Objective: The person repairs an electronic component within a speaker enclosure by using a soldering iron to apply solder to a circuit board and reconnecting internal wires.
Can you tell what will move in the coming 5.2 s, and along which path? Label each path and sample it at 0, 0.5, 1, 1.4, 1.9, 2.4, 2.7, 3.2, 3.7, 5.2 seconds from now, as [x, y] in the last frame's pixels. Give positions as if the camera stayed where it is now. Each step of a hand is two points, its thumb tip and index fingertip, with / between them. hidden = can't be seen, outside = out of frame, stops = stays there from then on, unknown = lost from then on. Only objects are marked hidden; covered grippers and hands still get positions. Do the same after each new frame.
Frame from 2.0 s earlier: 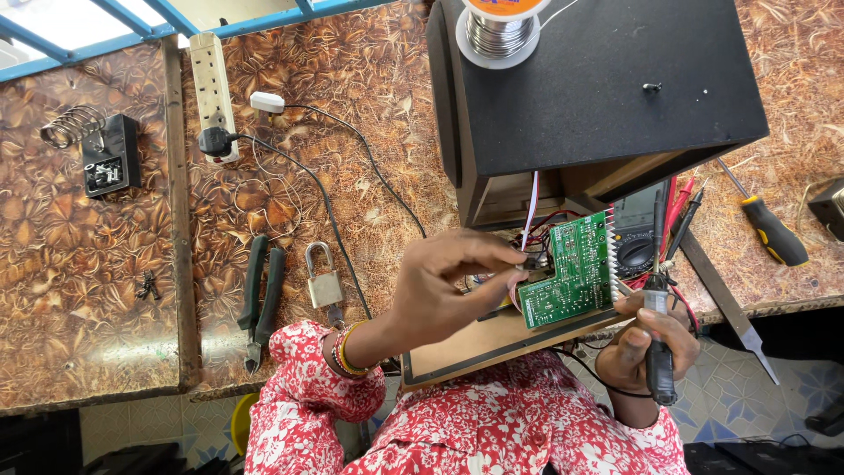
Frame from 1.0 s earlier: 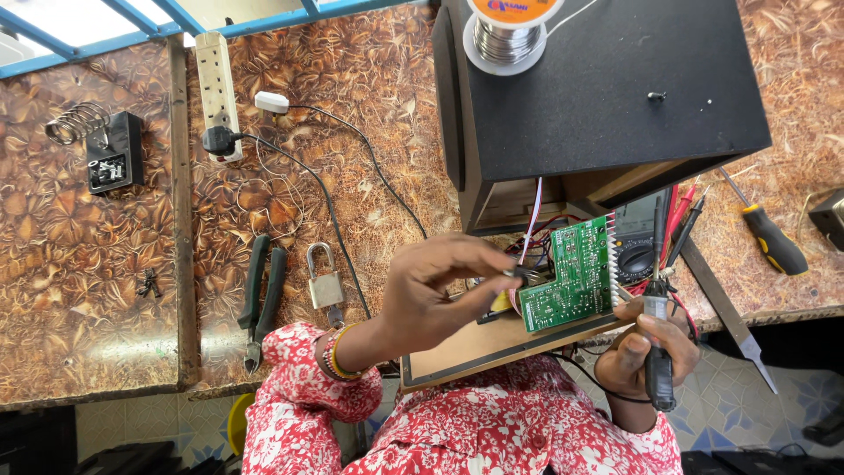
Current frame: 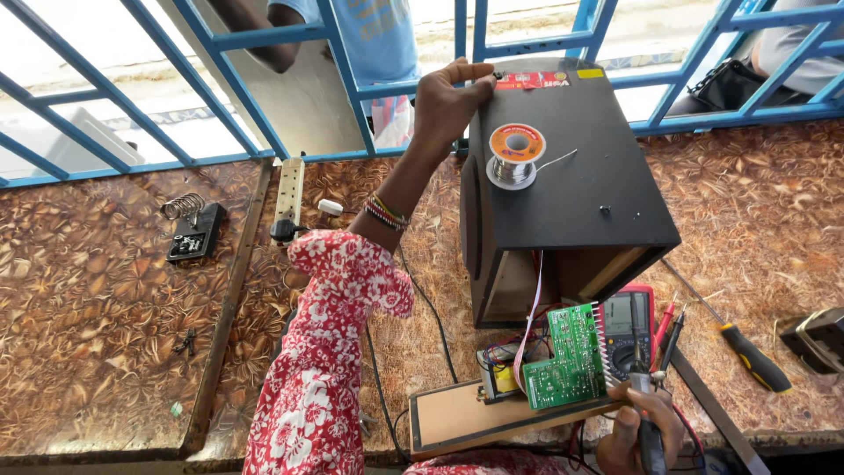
soldering iron: [641, 388] [640, 385] [636, 382] [637, 382] [637, 384] [639, 390] [639, 390] [641, 388] [641, 388] [685, 400]
left hand: [491, 81]/[492, 69] [476, 61]/[474, 62] [434, 91]/[425, 84] [475, 103]/[455, 97] [476, 232]/[470, 251] [531, 306]/[542, 289] [543, 325]/[563, 318] [556, 334]/[571, 320] stops
right hand: [632, 413]/[638, 396] [631, 412]/[639, 393] [628, 408]/[636, 392] [627, 407]/[635, 392] [628, 413]/[632, 397] [631, 417]/[636, 404] [632, 420]/[636, 405] [633, 418]/[636, 402] [631, 417]/[636, 403] [712, 419]/[707, 403]

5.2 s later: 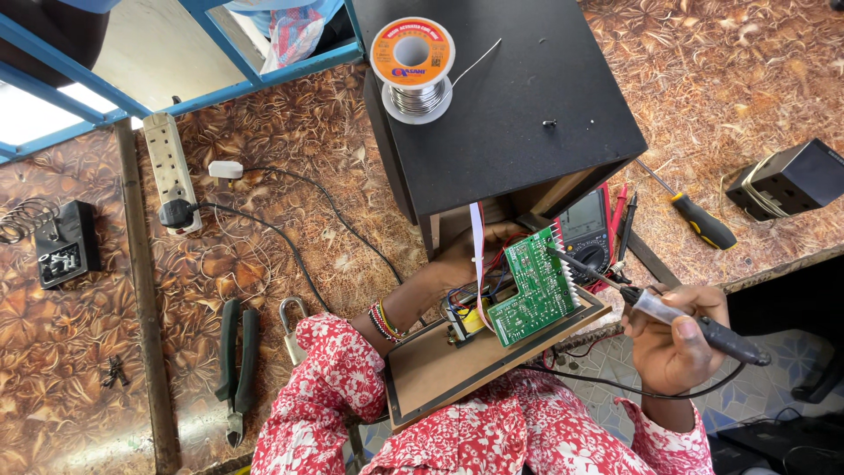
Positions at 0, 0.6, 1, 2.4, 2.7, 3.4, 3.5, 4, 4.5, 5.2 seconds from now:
left hand: [519, 257]/[532, 242] [520, 267]/[531, 243] [518, 255]/[532, 241] [519, 260]/[531, 242] [520, 256]/[533, 240] [523, 256]/[534, 241] [521, 255]/[535, 243] [519, 247]/[531, 243] [509, 218]/[521, 235] [508, 211]/[493, 246]

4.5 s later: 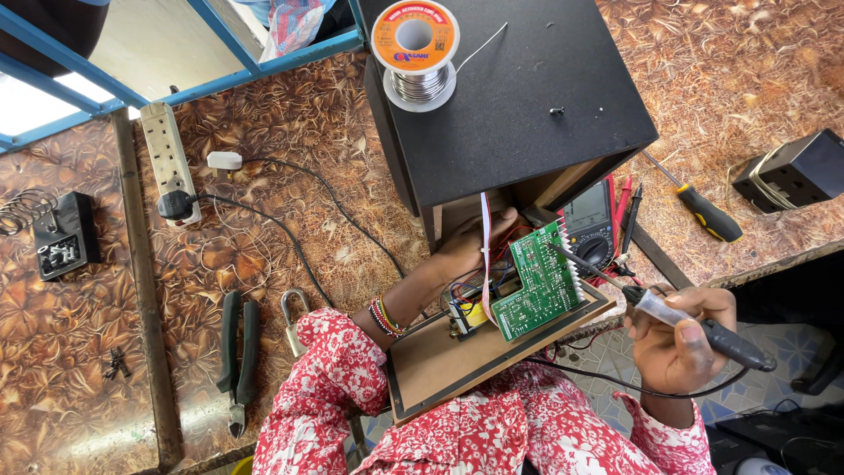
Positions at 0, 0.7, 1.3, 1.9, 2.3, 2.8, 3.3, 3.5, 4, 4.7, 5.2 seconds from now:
soldering iron: [657, 306] [659, 309] [655, 307] [664, 311] [664, 310] [663, 312] [690, 327] [705, 332] [709, 331] [716, 326] [744, 297]
left hand: [513, 210]/[525, 227] [512, 203]/[496, 238] [511, 203]/[513, 227] [500, 229]/[517, 216] [502, 205]/[541, 232] [501, 203]/[527, 232] [517, 218]/[517, 219] [519, 216]/[521, 221] [510, 214]/[518, 206] [510, 218]/[519, 212] [515, 208]/[518, 226]
right hand: [687, 324]/[679, 307] [688, 329]/[680, 312] [683, 324]/[676, 309] [694, 331]/[686, 313] [693, 331]/[685, 312] [693, 329]/[685, 313] [702, 344]/[716, 325] [731, 351]/[727, 342] [747, 353]/[726, 339] [761, 361]/[738, 327] [774, 333]/[771, 302]

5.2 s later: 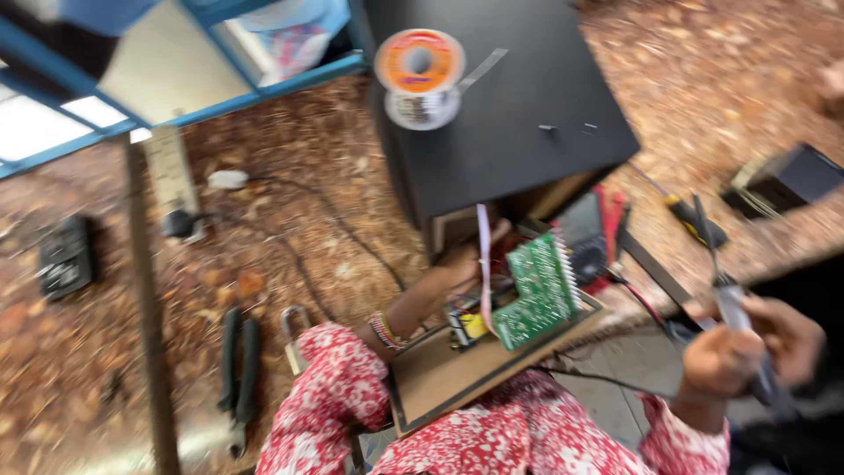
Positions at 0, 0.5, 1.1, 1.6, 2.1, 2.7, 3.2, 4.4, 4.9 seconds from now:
soldering iron: [732, 306] [705, 263] [667, 317] [655, 318] [654, 317] [654, 317] [654, 318] [658, 317] [648, 298]
left hand: [510, 223]/[513, 241] [517, 229]/[522, 247] [505, 229]/[493, 249] [510, 224]/[479, 254] [510, 223]/[483, 253] [511, 223]/[484, 254] [510, 223]/[484, 254] stops
right hand: [761, 340]/[758, 311] [715, 258]/[707, 250] [701, 324]/[676, 314] [686, 322]/[665, 315] [685, 324]/[663, 314] [686, 323]/[663, 314] [687, 324]/[663, 315] [691, 318]/[663, 314] [678, 294]/[651, 294]

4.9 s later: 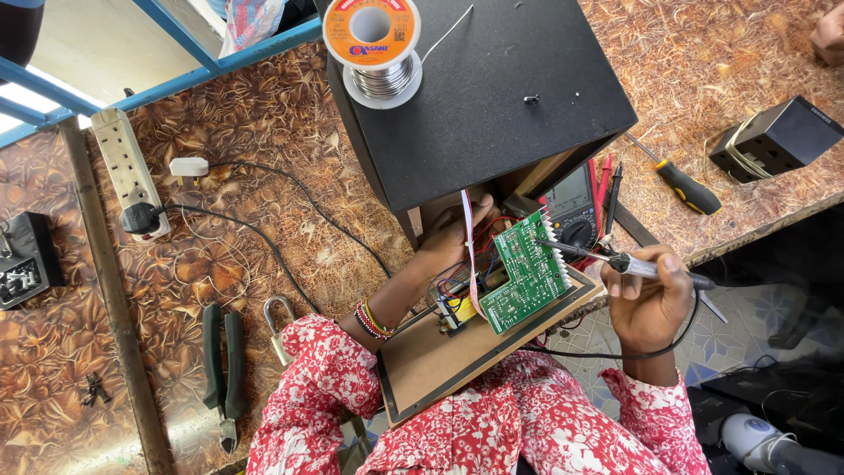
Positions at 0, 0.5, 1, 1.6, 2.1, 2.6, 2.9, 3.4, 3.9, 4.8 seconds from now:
soldering iron: [636, 267] [650, 261] [707, 254] [651, 298] [641, 295] [634, 285] [633, 276] hidden hidden [656, 303]
left hand: [491, 197]/[458, 231] [488, 199]/[462, 234] [488, 194]/[469, 229] [490, 196]/[469, 226] [489, 197]/[463, 229] [487, 196]/[466, 226] [488, 197]/[466, 226] [497, 196]/[502, 211] [500, 198]/[503, 210] [492, 200]/[473, 232]
right hand: [667, 261]/[639, 263] [681, 255]/[656, 274] [736, 270]/[728, 262] [684, 305]/[662, 294] [670, 302]/[650, 291] [667, 287]/[641, 280] [666, 276]/[638, 272] unknown

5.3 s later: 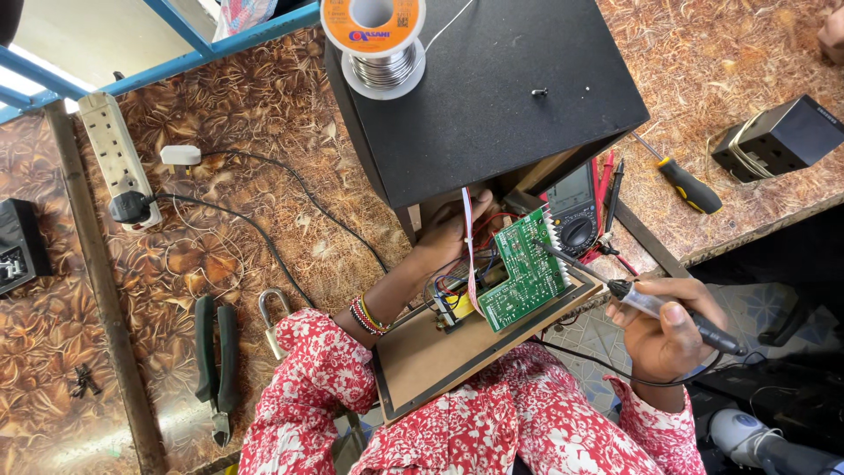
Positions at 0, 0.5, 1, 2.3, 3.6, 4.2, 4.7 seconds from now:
soldering iron: [640, 300] [642, 291] [641, 284] [635, 265] [677, 295] [641, 303] [639, 300]
left hand: [490, 193]/[469, 225] [491, 193]/[467, 225] [491, 193]/[468, 222] [490, 194]/[467, 226] [499, 240]/[517, 222] [506, 244]/[525, 222] [494, 230]/[522, 222]
right hand: [668, 308]/[645, 290] [673, 299]/[644, 282] [676, 290]/[645, 276] [672, 264]/[637, 258] [710, 304]/[687, 283] [665, 322]/[647, 294] [664, 315]/[647, 289]

